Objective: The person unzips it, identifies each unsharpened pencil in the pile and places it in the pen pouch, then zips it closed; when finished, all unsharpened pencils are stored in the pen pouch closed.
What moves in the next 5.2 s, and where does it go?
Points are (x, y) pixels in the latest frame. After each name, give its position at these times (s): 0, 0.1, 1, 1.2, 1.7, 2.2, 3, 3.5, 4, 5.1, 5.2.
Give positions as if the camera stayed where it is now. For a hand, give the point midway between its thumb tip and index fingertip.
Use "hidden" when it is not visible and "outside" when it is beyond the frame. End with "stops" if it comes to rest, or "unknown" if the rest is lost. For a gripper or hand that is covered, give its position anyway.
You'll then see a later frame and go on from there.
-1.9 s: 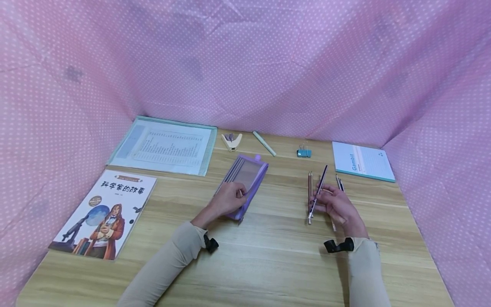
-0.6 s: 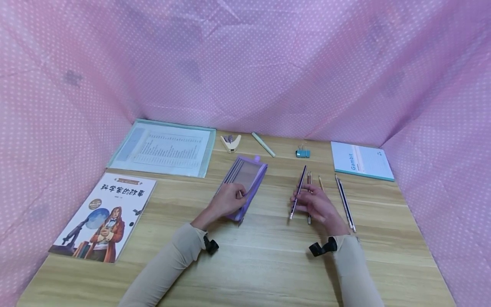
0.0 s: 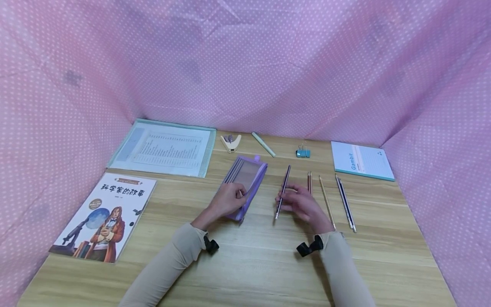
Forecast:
dark blue striped pencil: (282, 193) (279, 194) (260, 195) (257, 196) (253, 193) (252, 190) hidden hidden hidden hidden hidden
right hand: (280, 193) (278, 193) (259, 195) (256, 194) (254, 190) (255, 187) (272, 184) (283, 179) (281, 171) (268, 160) (266, 160)

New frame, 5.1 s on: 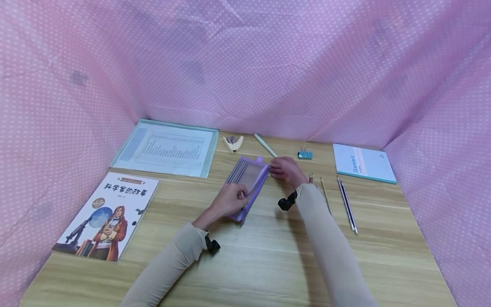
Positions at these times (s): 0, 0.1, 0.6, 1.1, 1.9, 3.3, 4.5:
left hand: (245, 201) (245, 201) (244, 201) (244, 201) (240, 199) (215, 197) (216, 199)
right hand: (270, 162) (268, 162) (264, 162) (264, 165) (266, 167) (285, 179) (287, 186)

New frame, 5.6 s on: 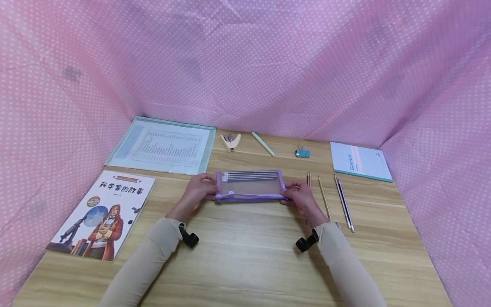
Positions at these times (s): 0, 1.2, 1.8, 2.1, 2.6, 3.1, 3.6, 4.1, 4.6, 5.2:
right hand: (283, 191) (265, 191) (230, 207) (219, 212) (220, 215) (213, 212) (216, 205) (220, 207) (222, 204) (224, 203)

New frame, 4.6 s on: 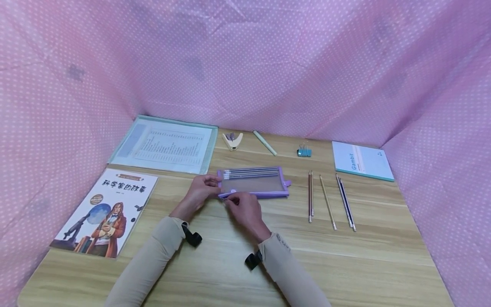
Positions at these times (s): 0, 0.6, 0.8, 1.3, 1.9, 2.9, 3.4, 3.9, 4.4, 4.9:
right hand: (224, 203) (226, 202) (226, 201) (230, 200) (234, 199) (246, 196) (253, 194) (264, 193) (270, 192) (273, 192)

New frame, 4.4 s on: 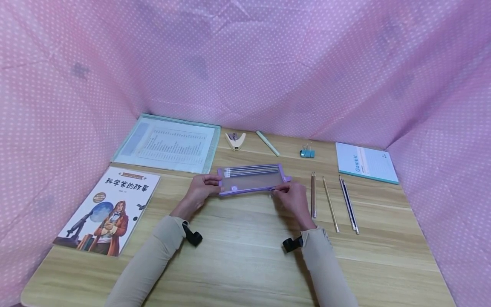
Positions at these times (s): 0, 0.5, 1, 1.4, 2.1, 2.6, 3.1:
right hand: (273, 193) (276, 193) (284, 192) (289, 191) (295, 190) (294, 194) (289, 203)

